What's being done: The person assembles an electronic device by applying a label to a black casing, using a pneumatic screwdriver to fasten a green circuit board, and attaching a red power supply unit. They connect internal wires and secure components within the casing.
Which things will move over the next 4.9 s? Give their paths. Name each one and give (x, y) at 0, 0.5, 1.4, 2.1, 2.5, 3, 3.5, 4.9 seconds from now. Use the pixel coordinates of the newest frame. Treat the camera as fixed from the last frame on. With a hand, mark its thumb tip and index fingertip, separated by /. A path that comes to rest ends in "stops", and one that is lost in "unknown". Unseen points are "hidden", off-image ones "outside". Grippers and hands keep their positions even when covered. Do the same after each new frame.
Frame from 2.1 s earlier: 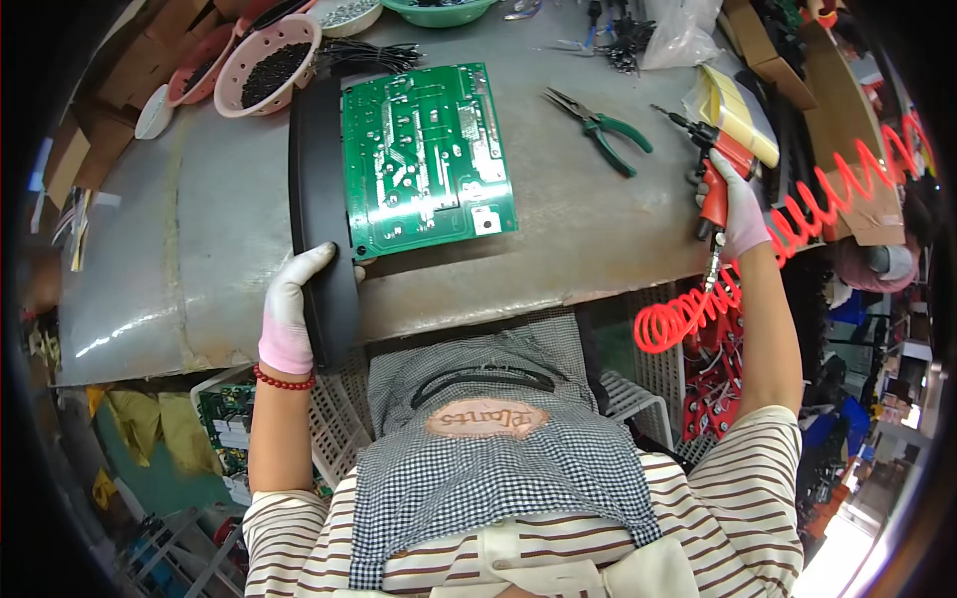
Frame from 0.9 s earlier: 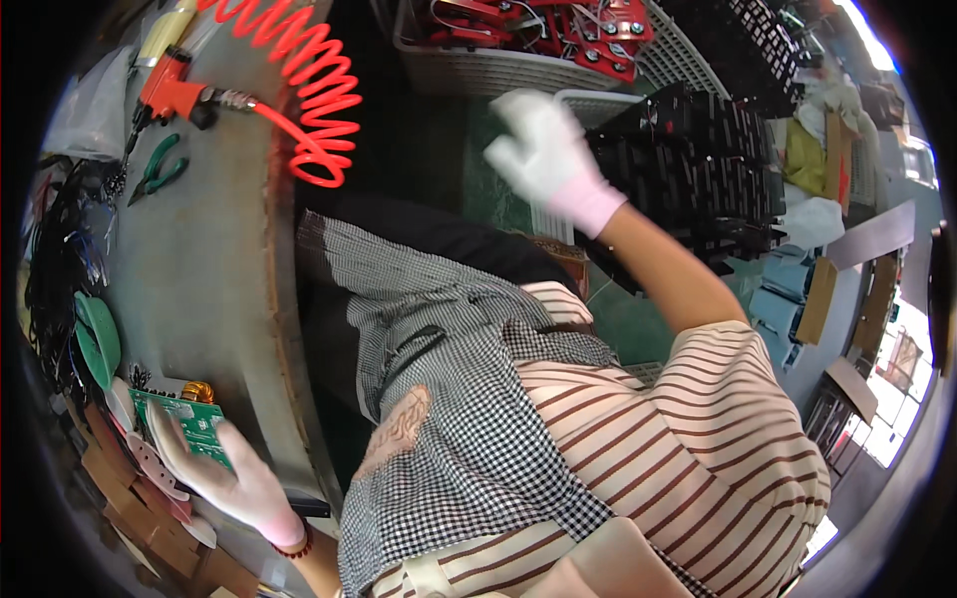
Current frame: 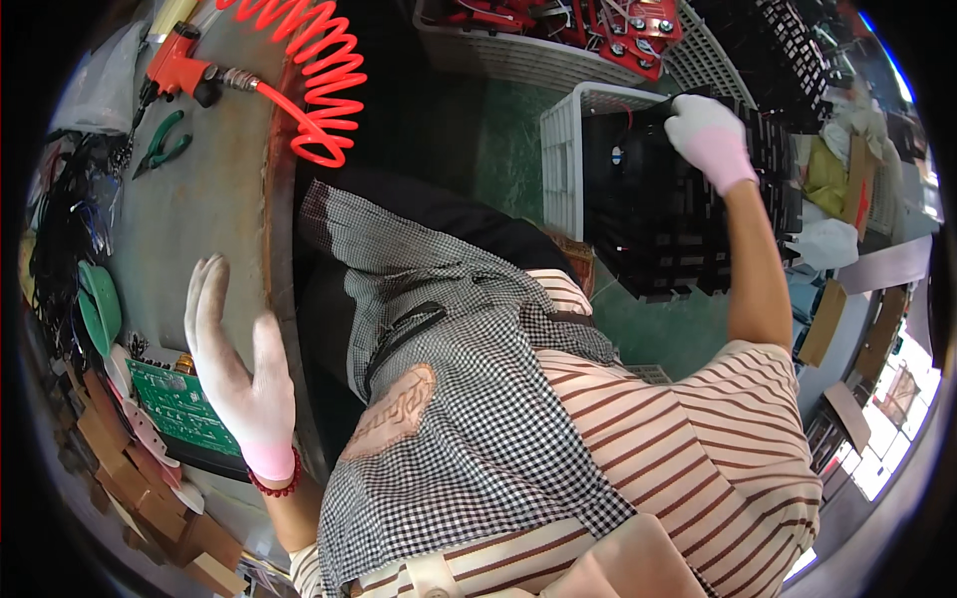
black casing with fan: (665, 172) (662, 68) (147, 228) (221, 209) (193, 255) (152, 311) stops
yellow label sheet: (173, 15) (173, 15) (173, 15) outside (117, 303) (168, 376) (204, 421) (230, 423)
silver printed label: hidden hidden hidden hidden (100, 282) (161, 389) (176, 420) (200, 418)
left hand: (256, 321)/(221, 265) (621, 221)/(541, 88) (106, 343)/(108, 315) (147, 284)/(150, 271) (138, 301)/(143, 294) (153, 403)/(158, 383) (162, 455)/(162, 436) (188, 438)/(184, 421)

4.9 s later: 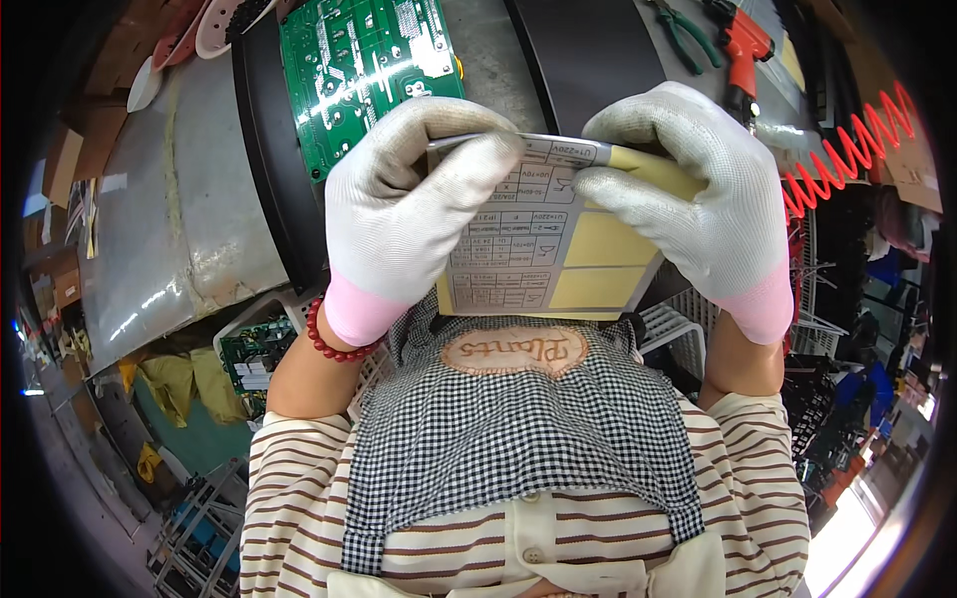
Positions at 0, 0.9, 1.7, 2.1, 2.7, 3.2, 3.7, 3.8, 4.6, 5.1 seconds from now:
yellow label sheet: (546, 232) (541, 230) (531, 231) (538, 228) (589, 151) (500, 316) (528, 283) (532, 282) (535, 279) (535, 273)
silver printed label: (535, 172) (535, 167) (524, 166) (513, 171) (516, 227) (644, 74) (607, 70) (608, 70) (602, 72) (598, 70)
left hand: (512, 155)/(500, 126) (524, 140)/(526, 116) (525, 125)/(520, 108) (539, 201)/(535, 160) (539, 192)/(537, 171) (459, 292)/(473, 255) (493, 257)/(496, 235) (496, 253)/(501, 234) (502, 257)/(502, 239) (484, 264)/(497, 241)
right hand: (600, 181)/(611, 137) (602, 154)/(596, 111) (584, 167)/(584, 134) (582, 175)/(587, 157) (569, 301)/(580, 265) (682, 69)/(667, 58) (637, 61)/(638, 56) (639, 60)/(639, 55) (630, 65)/(641, 57) (688, 23)/(625, 18)

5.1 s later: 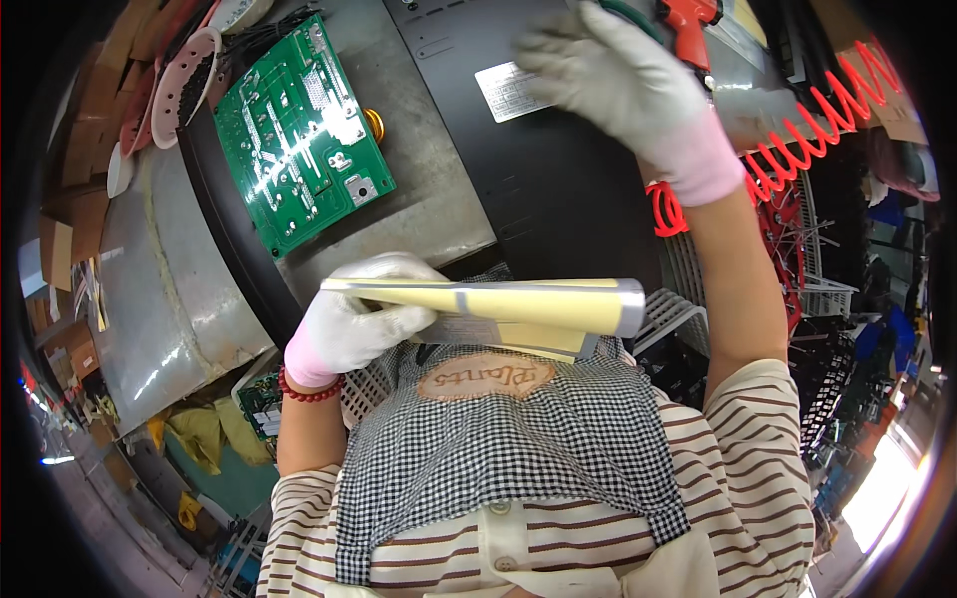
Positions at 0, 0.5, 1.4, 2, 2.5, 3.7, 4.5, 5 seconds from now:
red pneumatic screwdriver: (689, 12) (689, 12) (689, 12) (689, 12) (689, 12) (760, 185) (763, 131) (737, 106)
black casing with fan: (538, 149) (538, 149) (522, 87) (411, 138) (624, 223) (508, 138) (505, 128) (497, 123)
yellow label sheet: (493, 308) (513, 305) (763, 9) (735, 6) stops
silver printed label: (514, 90) (531, 75) (525, 87) (409, 123) hidden (541, 127) (541, 116) (535, 113)
left hand: (431, 317)/(443, 290) (444, 314)/(453, 278) (491, 146)/(461, 118) (378, 214)/(374, 106) (450, 456)/(526, 362) (526, 174)/(517, 102) (507, 169)/(508, 108) (508, 171)/(504, 111)
right hand: (599, 10)/(535, 23) (498, 72)/(456, 92) (746, 14)/(724, 12) unknown

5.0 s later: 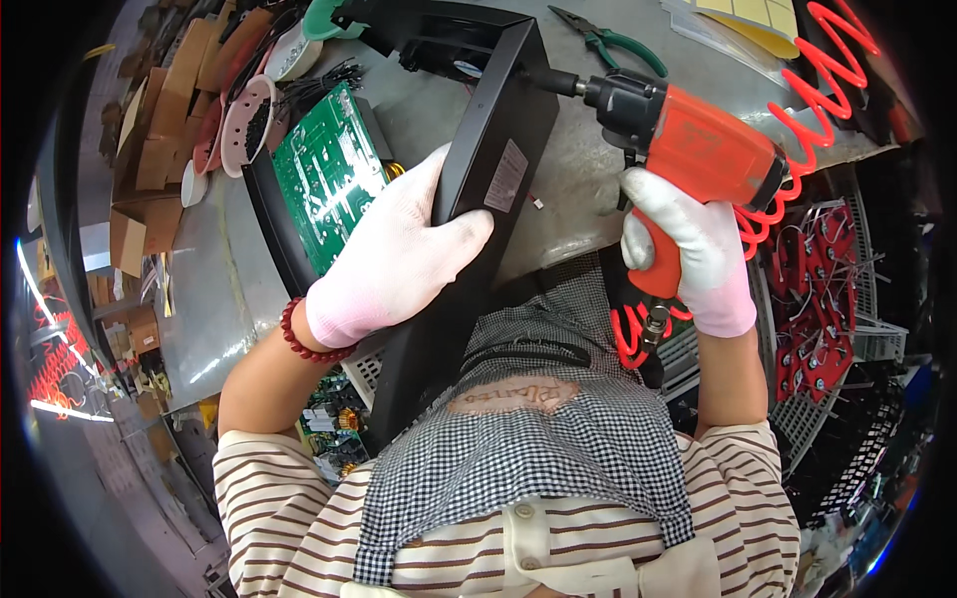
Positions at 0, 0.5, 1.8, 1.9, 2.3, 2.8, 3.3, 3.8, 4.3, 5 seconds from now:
red pneumatic screwdriver: (692, 142) (719, 275) (711, 304) (637, 269) (703, 273) (696, 255) (636, 227) (750, 108) (702, 34) (707, 32)
black casing with fan: (490, 179) (463, 224) (456, 194) (446, 191) (445, 191) (433, 195) (464, 166) (462, 165) (462, 183) (494, 193)
silver printed label: (505, 175) (497, 120) (470, 126) (466, 123) (458, 118) (453, 116) (468, 104) (456, 146) hidden hidden
left hand: (487, 227)/(493, 170) (482, 178)/(482, 147) (437, 297)/(446, 271) (432, 293)/(443, 269) (428, 289)/(439, 263) (420, 286)/(431, 260) (446, 289)/(457, 251) (408, 336)/(420, 269) (400, 264)/(427, 226) (457, 306)/(470, 247)
right hand: (641, 176)/(626, 199) (675, 310)/(651, 278) (616, 346)/(612, 343) (563, 317)/(564, 321) (620, 322)/(610, 321) (599, 320)/(595, 309) (574, 293)/(558, 281) (728, 105)/(711, 116) (686, 46)/(705, 8) outside

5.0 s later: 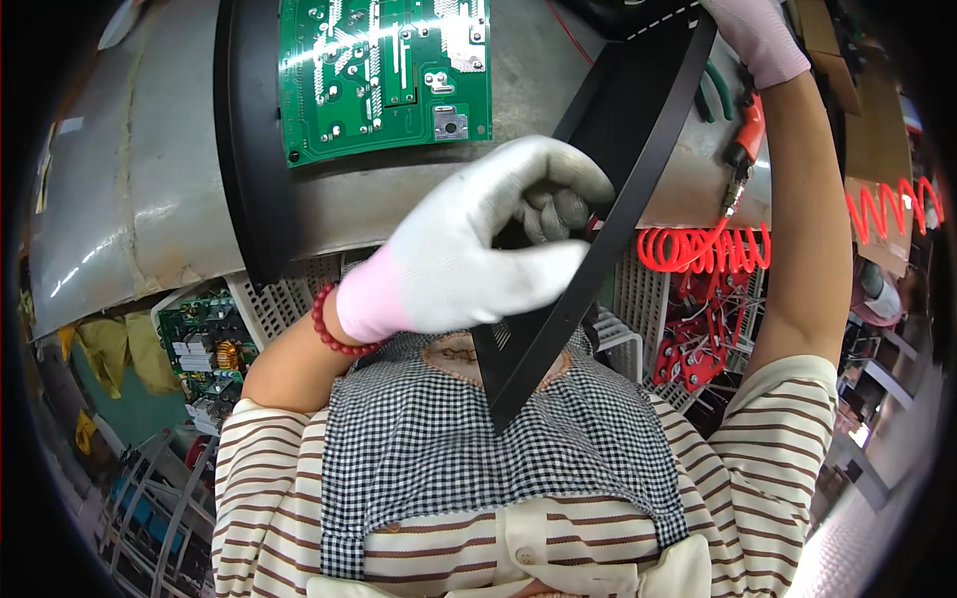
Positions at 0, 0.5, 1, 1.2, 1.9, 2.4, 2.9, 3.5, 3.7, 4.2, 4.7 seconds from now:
red pneumatic screwdriver: (749, 127) (749, 127) (749, 127) (749, 127) (749, 127) (749, 127) (749, 127) (767, 104) (761, 101) (742, 79) (755, 92)
black casing with fan: (636, 149) (630, 137) (600, 111) (560, 107) (558, 126) (545, 135) (551, 141) (591, 124) stops
green circuit board with black panel: (384, 67) (384, 67) (384, 67) (384, 67) (384, 67) (384, 67) (372, 22) (445, 59) (439, 53) (449, 30) (449, 30)
silver printed label: hidden hidden hidden hidden (545, 127) (550, 106) (565, 97) hidden hidden hidden hidden
left hand: (588, 258)/(597, 192) (566, 198)/(570, 221) (585, 91)/(569, 105) (608, 65)/(593, 72) (611, 44)/(638, 66) (318, 220)/(388, 197) (328, 76)/(358, 57) (360, 85)/(387, 62) (339, 118)/(370, 125) outside outside
right hand: outside outside outside outside outside outside outside (748, 140)/(763, 140) (736, 124)/(750, 130) (724, 111)/(721, 112) (719, 114)/(720, 112)

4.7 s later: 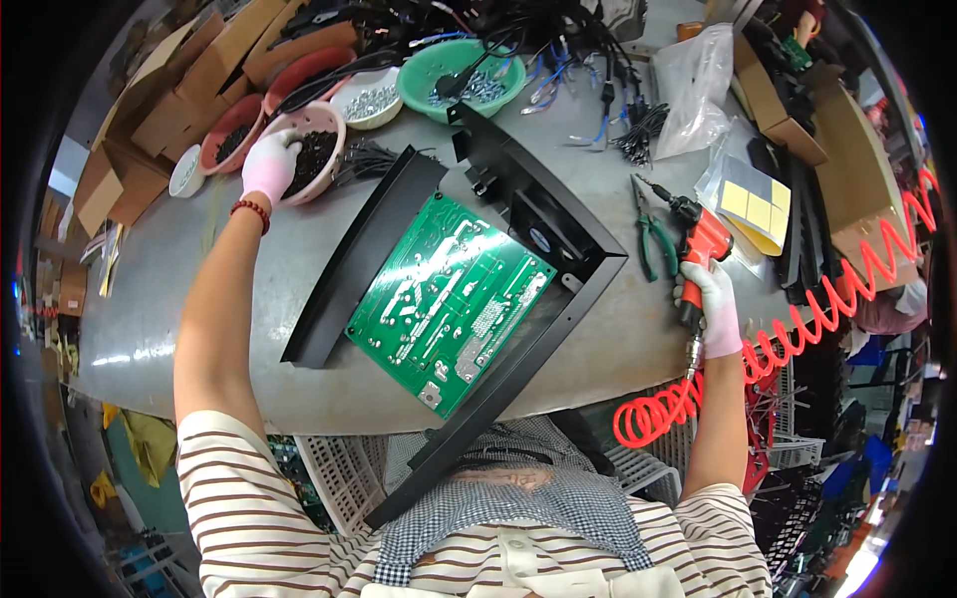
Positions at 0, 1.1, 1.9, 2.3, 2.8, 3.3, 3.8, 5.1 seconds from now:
red pneumatic screwdriver: (706, 236) (709, 407) (645, 431) (713, 337) (703, 236) (701, 245) (709, 245) (754, 222)
green circuit board with black panel: (450, 302) (450, 302) (450, 302) (450, 302) (440, 313) (401, 333) (406, 315) (434, 331)
small black screw: hidden hidden (421, 399) (524, 215) hidden hidden hidden (575, 287)
left hand: (297, 144)/(297, 137) (416, 354)/(442, 343) (406, 413)/(427, 371) (353, 382)/(376, 361) (380, 333)/(404, 352) (333, 353)/(356, 344) (328, 320)/(354, 306) (335, 356)/(359, 333)
right hand: (686, 265)/(688, 260) (676, 452)/(642, 371) (603, 483)/(582, 411) (684, 382)/(645, 340) (679, 261)/(638, 245) (687, 273)/(646, 250) (692, 277)/(656, 257) (718, 277)/(725, 234)

